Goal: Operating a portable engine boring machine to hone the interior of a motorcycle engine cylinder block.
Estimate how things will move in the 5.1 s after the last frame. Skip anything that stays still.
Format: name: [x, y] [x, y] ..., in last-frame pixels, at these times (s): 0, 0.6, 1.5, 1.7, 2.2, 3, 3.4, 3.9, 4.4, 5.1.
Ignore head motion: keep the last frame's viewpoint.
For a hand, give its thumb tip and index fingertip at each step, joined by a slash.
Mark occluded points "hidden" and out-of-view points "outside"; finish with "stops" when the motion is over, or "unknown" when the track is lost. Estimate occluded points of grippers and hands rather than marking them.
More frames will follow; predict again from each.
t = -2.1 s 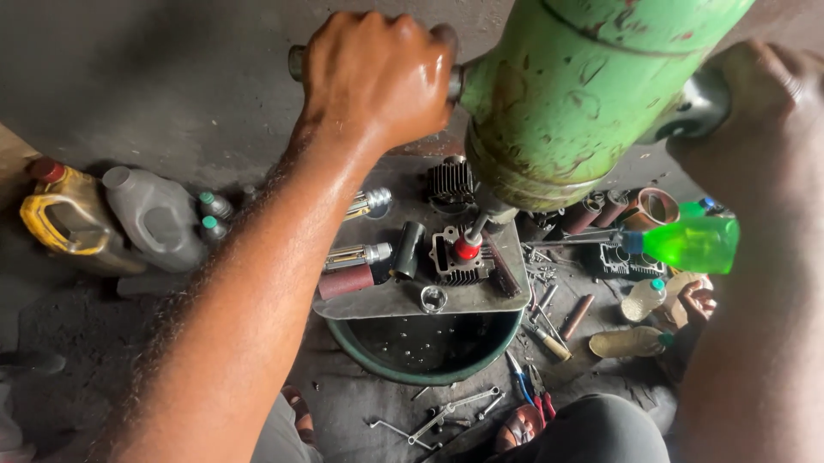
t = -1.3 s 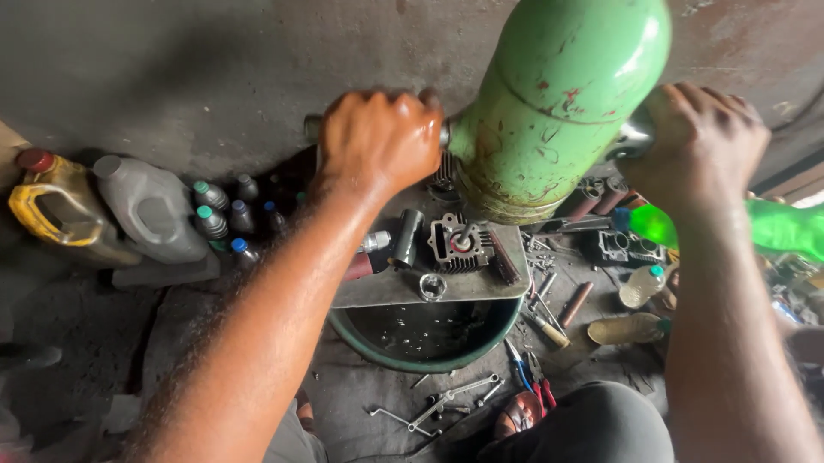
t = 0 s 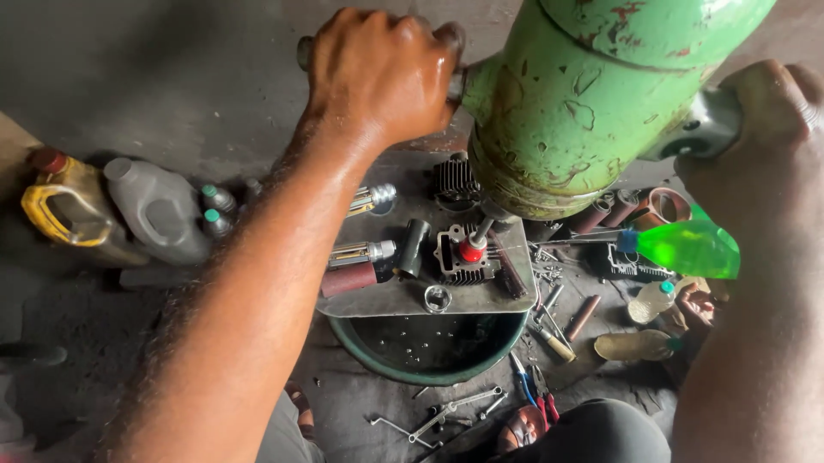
green honing drill machine: [595, 87] [578, 118] [617, 85] [604, 89] [592, 102] [584, 93] [599, 78] [582, 103] [568, 122] [594, 83]
left hand: [424, 78]/[437, 45] [445, 113]/[419, 140] [451, 69]/[453, 53] [436, 78]/[439, 58] [432, 118]/[417, 109] [436, 112]/[422, 108] [436, 69]/[435, 47] [420, 118]/[425, 89] [411, 136]/[410, 139] [436, 84]/[427, 77]
right hand: [693, 153]/[727, 124] [667, 147]/[682, 139] [710, 123]/[709, 75] [707, 143]/[741, 95] [682, 163]/[712, 133] [674, 117]/[695, 76] [701, 115]/[718, 63] [693, 162]/[715, 142] [658, 154]/[671, 146] [683, 101]/[688, 54]

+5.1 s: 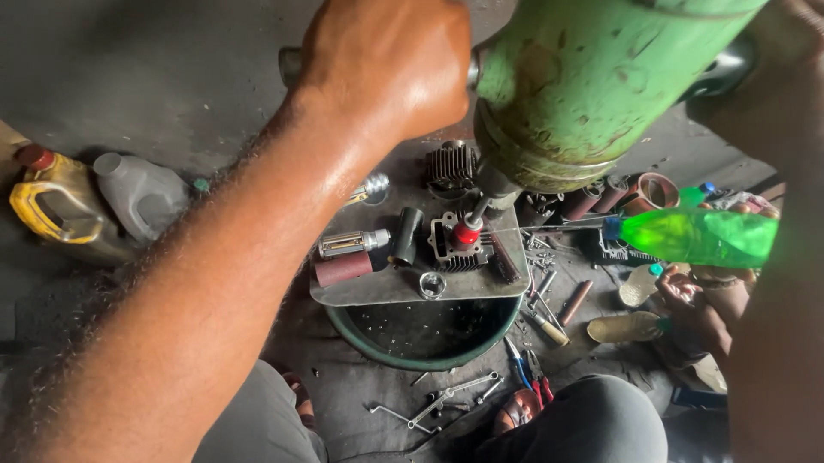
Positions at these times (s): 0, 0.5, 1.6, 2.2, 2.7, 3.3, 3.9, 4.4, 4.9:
green honing drill machine: [592, 71] [585, 75] [589, 97] [603, 64] [571, 88] [574, 107] [591, 79] [576, 84] [579, 102]
left hand: [433, 74]/[424, 66] [425, 66]/[429, 49] [434, 121]/[420, 136] unknown
right hand: [681, 89]/[686, 40] [698, 116]/[727, 66] [636, 105]/[677, 86] [698, 96]/[711, 64] [673, 136]/[704, 105] [659, 124]/[670, 124] [683, 94]/[682, 57] [680, 138]/[715, 101] [651, 123]/[677, 111]

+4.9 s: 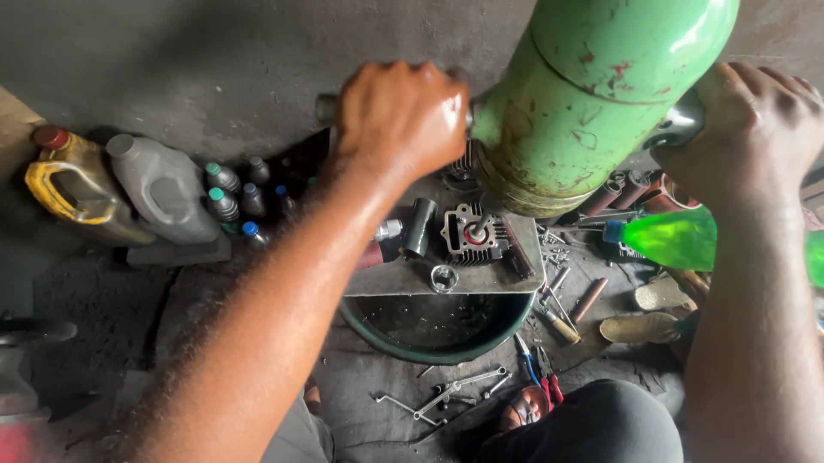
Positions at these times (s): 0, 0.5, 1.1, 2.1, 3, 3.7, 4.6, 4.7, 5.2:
green honing drill machine: [595, 96] [599, 74] [601, 65] [593, 93] [622, 70] [616, 73] [674, 9] [610, 23] [610, 23]
left hand: [424, 110]/[421, 118] [426, 82]/[417, 90] [430, 55]/[433, 49] [417, 112]/[412, 129] [445, 76]/[435, 88] [445, 76]/[442, 77] [552, 4]/outside [550, 28]/outside [490, 272]/[483, 207]
right hand: [669, 120]/[698, 107] [677, 91]/[694, 51] [698, 109]/[731, 62] [667, 107]/[693, 104] [650, 111]/[698, 45] [641, 121]/[694, 61] [492, 248]/[487, 234] [490, 242]/[489, 231] [506, 241]/[495, 219]

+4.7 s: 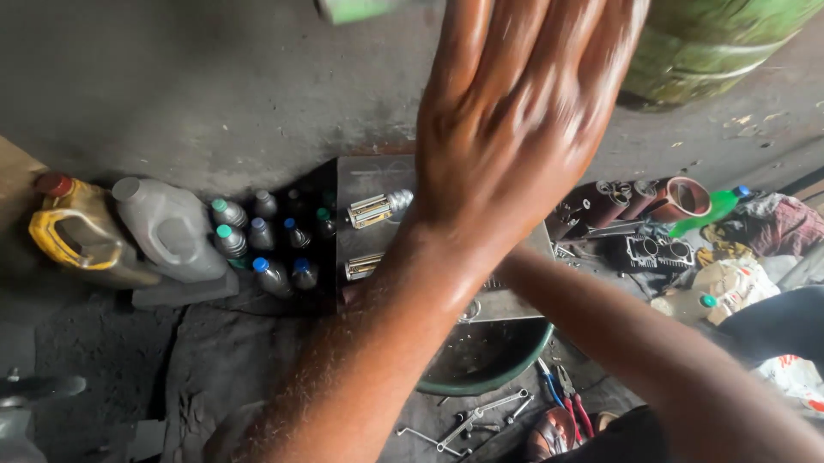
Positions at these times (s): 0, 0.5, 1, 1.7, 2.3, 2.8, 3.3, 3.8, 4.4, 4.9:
red-topped honing tool: hidden hidden [543, 225] [544, 278] [523, 282] [504, 277] [473, 295] [474, 323] [457, 277] [462, 260]
dark gray abrasive sleeve: [427, 250] [427, 250] [427, 250] [429, 249] [460, 305] [519, 333] [483, 333] [479, 345] [460, 316] [460, 302]
maroon sandpaper sleeve: hidden hidden [519, 246] [366, 236] [386, 234] stops
clear bottle with teal cap: hidden [559, 176] [559, 176] [559, 176] [559, 176] [559, 176] [559, 176] [559, 176] [602, 212] [640, 245]
left hand: [571, 57]/outside [501, 288]/[491, 223] [527, 274]/[509, 220] [425, 246]/[403, 233] [459, 304]/[455, 279] [488, 318]/[488, 289] [485, 324]/[474, 287] [491, 344]/[483, 314] [482, 300]/[469, 284] [472, 297]/[464, 273]
right hand: [498, 256]/[496, 246] [516, 257]/[503, 235] [538, 217]/[527, 214] [605, 218]/[581, 206] [529, 234]/[511, 244] [494, 251]/[495, 237] [530, 249]/[494, 226] [465, 280]/[471, 266] [615, 203]/[679, 196] [586, 272]/[561, 235]

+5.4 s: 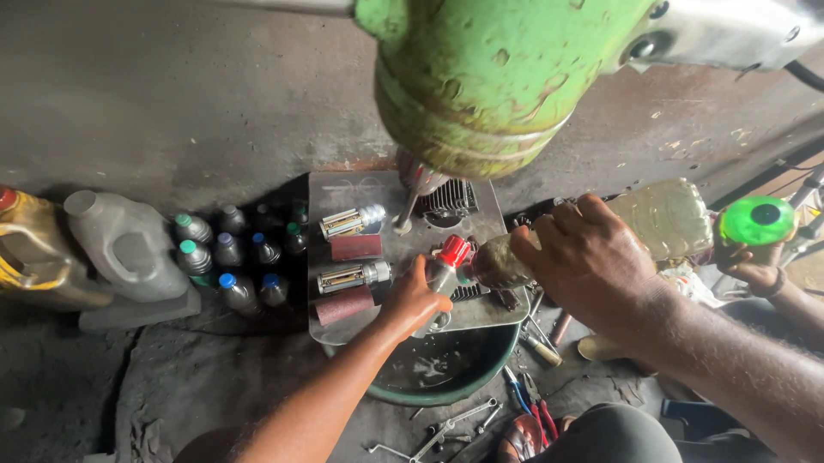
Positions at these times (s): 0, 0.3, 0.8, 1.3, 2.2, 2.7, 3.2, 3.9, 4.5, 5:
red-topped honing tool: [447, 264] [453, 267] [465, 271] [447, 261] [441, 261] [441, 264] [444, 264] [441, 260] [454, 245] [448, 220]
dark gray abrasive sleeve: [434, 293] [439, 281] [438, 287] [438, 292] [437, 299] [436, 296] [437, 296] [434, 296] [447, 279] hidden
clear bottle with teal cap: [599, 234] [598, 229] [619, 235] [609, 230] [606, 221] [617, 216] [636, 214] [608, 215] [613, 231] [581, 183]
left hand: [448, 304]/[431, 268] [428, 296]/[428, 255] [431, 285]/[437, 258] [456, 295]/[445, 271] [459, 293]/[447, 259] [457, 290]/[444, 253] [460, 295]/[446, 259] [451, 294]/[442, 263] [471, 272]/[462, 240] [467, 245]/[449, 206]
right hand: [543, 260]/[529, 238] [541, 258]/[523, 235] [531, 243]/[506, 218] [550, 256]/[540, 236] [550, 243]/[532, 221] [554, 242]/[534, 215] [570, 242]/[524, 208] [546, 235]/[533, 215] [556, 258]/[544, 238] [557, 203]/[592, 162]

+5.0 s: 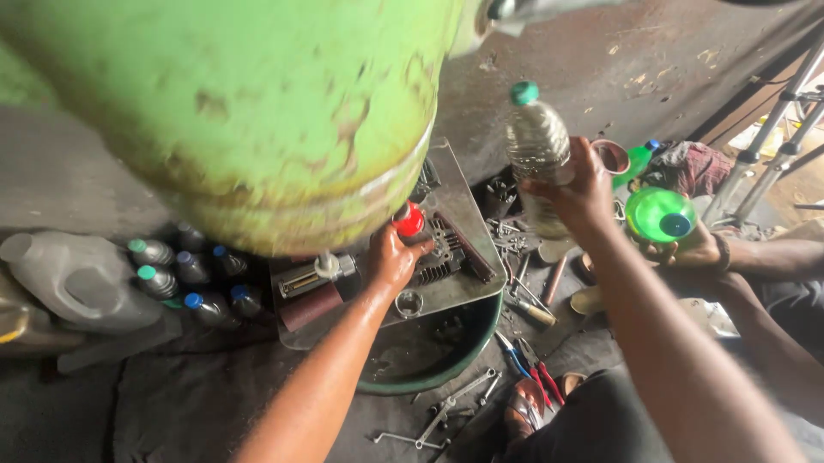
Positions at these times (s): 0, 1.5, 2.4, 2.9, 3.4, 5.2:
green honing drill machine: [270, 109] [270, 109] [270, 109] [270, 109] [499, 42] [502, 70]
red-topped honing tool: [409, 224] [437, 253] hidden hidden [408, 267] [428, 240]
clear bottle with teal cap: [543, 167] [446, 208] stops
left hand: [436, 245]/[412, 206] [451, 273]/[444, 240] [449, 263]/[425, 231] [400, 153]/[412, 141] [460, 196]/[452, 137] unknown
right hand: [521, 191]/[553, 142] [428, 252]/[436, 234] [467, 245]/[461, 230] [424, 232]/[411, 211] [618, 87]/outside [594, 48]/[617, 38]

